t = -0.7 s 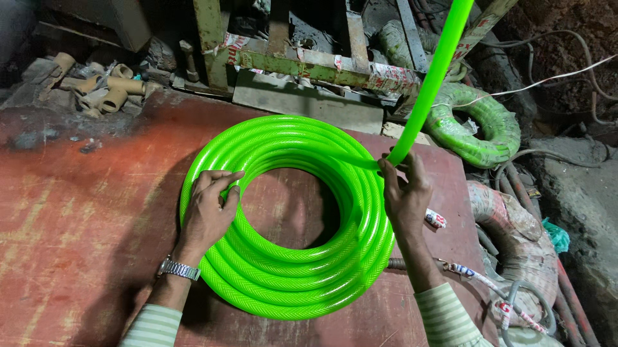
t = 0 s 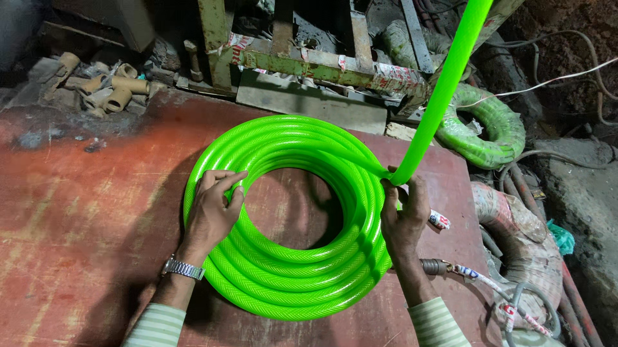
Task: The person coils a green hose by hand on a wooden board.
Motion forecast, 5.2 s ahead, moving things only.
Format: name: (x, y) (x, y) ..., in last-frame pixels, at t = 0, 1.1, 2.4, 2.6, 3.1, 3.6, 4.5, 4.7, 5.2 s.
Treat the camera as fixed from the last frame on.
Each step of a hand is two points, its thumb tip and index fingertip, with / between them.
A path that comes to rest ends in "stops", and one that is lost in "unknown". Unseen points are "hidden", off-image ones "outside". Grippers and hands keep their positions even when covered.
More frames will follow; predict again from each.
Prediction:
bright green braided hose: (290, 266) (289, 266) (291, 266) (289, 264) (300, 273) (300, 271) (294, 271) stops
left hand: (241, 191)/(245, 175) (233, 184)/(244, 167) (240, 192)/(245, 177) (286, 182)/(292, 172) (373, 169)/(367, 122) (287, 186)/(290, 164) (263, 222)/(277, 202) (260, 226)/(272, 206) (252, 226)/(257, 209)
right hand: (384, 179)/(393, 170) (371, 210)/(381, 201) (369, 219)/(366, 207) (369, 224)/(363, 206) (366, 234)/(366, 206) (380, 234)/(370, 202) (377, 207)/(376, 187) (373, 209)/(374, 189) (369, 215)/(374, 194)

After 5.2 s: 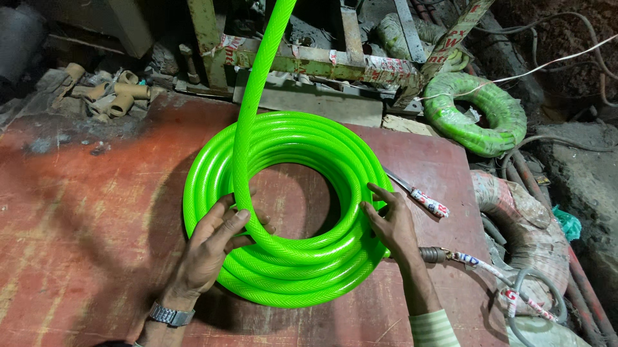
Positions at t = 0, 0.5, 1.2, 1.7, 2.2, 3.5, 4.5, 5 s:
left hand: (245, 214)/(252, 199) (238, 218)/(249, 208) (225, 203)/(214, 175) (223, 205)/(198, 167) (224, 209)/(211, 170) (225, 189)/(225, 171) stops
right hand: (363, 203)/(369, 183) (357, 216)/(371, 193) (311, 259)/(310, 255) (311, 262)/(305, 256) (275, 266)/(263, 252) unknown

